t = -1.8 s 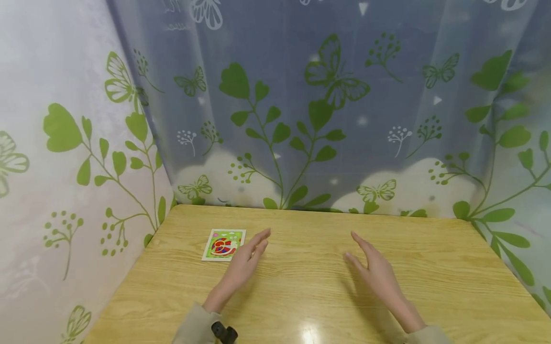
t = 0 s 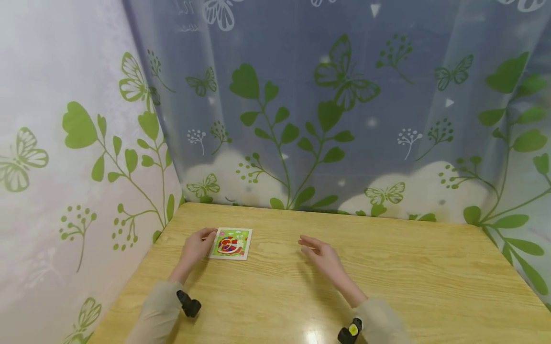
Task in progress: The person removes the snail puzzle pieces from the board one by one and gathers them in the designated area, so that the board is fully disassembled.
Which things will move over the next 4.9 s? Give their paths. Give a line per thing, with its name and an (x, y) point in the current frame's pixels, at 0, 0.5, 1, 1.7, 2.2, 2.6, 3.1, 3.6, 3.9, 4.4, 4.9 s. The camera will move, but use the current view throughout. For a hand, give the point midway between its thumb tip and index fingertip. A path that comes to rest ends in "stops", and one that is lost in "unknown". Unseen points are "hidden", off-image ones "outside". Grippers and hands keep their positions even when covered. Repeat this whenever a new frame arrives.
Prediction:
snail puzzle board: (231, 244) (232, 243) (237, 246) (248, 249) (255, 252) (258, 253) (263, 255) (270, 256) (275, 256) (282, 257) (289, 260)
green puzzle piece with pink flower: (223, 234) (224, 234) (230, 236) (241, 238) (248, 240) (251, 241) (255, 242) (261, 243) (265, 243) (272, 246) (278, 247)
green puzzle piece with white clouds: (233, 234) (234, 234) (240, 236) (250, 238) (258, 241) (261, 242) (265, 243) (272, 244) (276, 244) (283, 247) (290, 248)
green corner puzzle piece: (244, 235) (244, 235) (251, 236) (260, 240) (268, 243) (271, 244) (277, 245) (283, 246) (287, 246) (294, 248) (301, 250)
left hand: (219, 228) (219, 229) (223, 230) (232, 234) (239, 235) (242, 236) (248, 239) (253, 239) (258, 239) (263, 241) (270, 243)
right hand: (300, 238) (294, 234) (283, 237) (277, 240) (280, 241) (283, 241) (288, 242) (294, 243) (298, 244) (304, 245) (311, 247)

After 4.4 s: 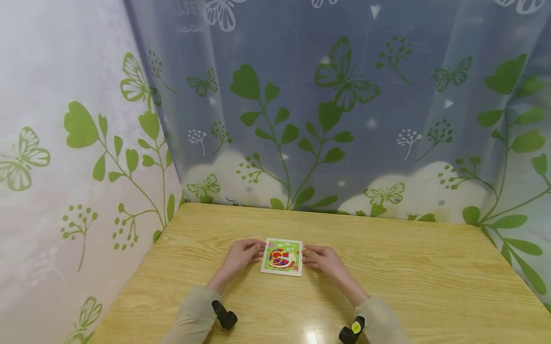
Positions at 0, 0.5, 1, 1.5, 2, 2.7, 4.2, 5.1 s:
snail puzzle board: (282, 257) (289, 259) (296, 261) (304, 264) (310, 267) (319, 270) (322, 281) (321, 281)
green puzzle piece with pink flower: (272, 246) (279, 247) (285, 249) (292, 251) (297, 253) (305, 257) (307, 266) (308, 267)
green puzzle piece with white clouds: (283, 247) (290, 248) (297, 250) (303, 252) (309, 254) (318, 258) (320, 267) (320, 268)
green corner puzzle piece: (294, 247) (301, 250) (309, 252) (316, 254) (322, 257) (331, 259) (333, 269) (333, 268)
left hand: (264, 241) (270, 243) (277, 245) (283, 247) (288, 249) (296, 253) (298, 262) (298, 258)
right hand: (304, 245) (311, 247) (318, 249) (326, 251) (332, 254) (341, 257) (345, 266) (345, 266)

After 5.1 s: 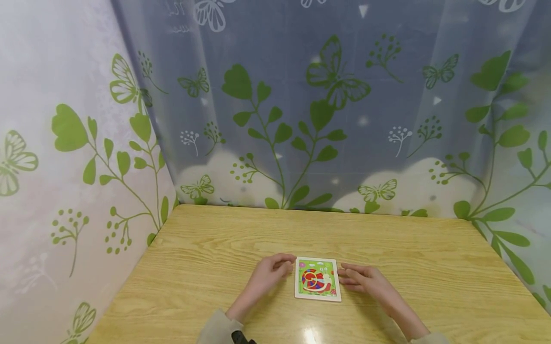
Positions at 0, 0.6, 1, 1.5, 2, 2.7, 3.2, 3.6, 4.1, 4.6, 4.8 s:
green puzzle piece with pink flower: (303, 265) (303, 265) (303, 265) (303, 265) (303, 265) (303, 265) (302, 264) (303, 263) (304, 262) (298, 258) (291, 258)
left hand: (293, 256) (296, 255) (296, 252) (297, 251) (300, 252) (300, 253) (303, 250) (303, 251) (303, 254) (295, 247) (290, 245)
right hand: (340, 263) (327, 267) (319, 280) (318, 282) (317, 283) (312, 282) stops

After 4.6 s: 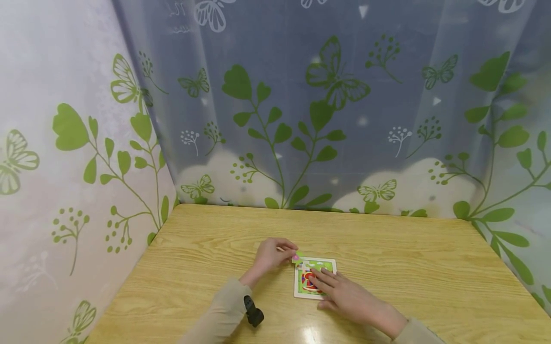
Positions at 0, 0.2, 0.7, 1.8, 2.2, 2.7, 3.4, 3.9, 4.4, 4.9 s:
green puzzle piece with pink flower: (297, 258) (291, 258) (275, 251) (238, 236) (231, 235) (225, 236) stops
left hand: (295, 247) (290, 244) (274, 239) (239, 226) (231, 225) (227, 228) (229, 231) (228, 222) (243, 222) (264, 227)

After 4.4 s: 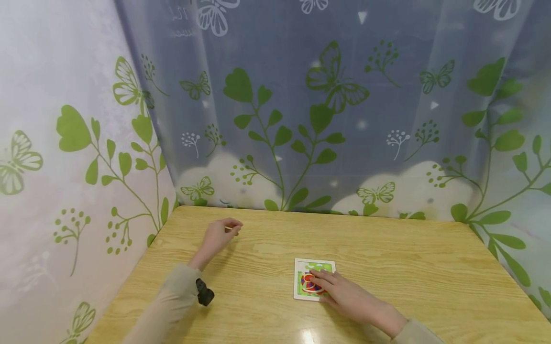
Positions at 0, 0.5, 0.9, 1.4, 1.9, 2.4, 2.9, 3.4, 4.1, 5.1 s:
green puzzle piece with white clouds: (314, 267) (314, 267) (314, 267) (314, 267) (314, 267) (314, 267) (314, 267) (316, 266) (311, 260) (283, 249)
left hand: (243, 224) (264, 228) (280, 237) (296, 246) (306, 255) (308, 257) (309, 257) (310, 258) (305, 251) (278, 241)

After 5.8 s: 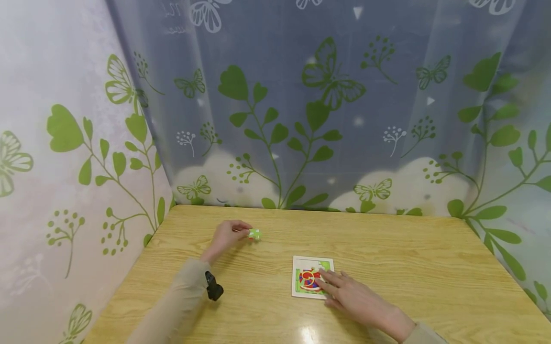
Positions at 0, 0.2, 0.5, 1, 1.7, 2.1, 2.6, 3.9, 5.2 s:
left hand: (252, 227) (247, 225) (244, 227) (246, 233) (256, 222) (273, 227) (301, 241) (319, 254) (321, 255)

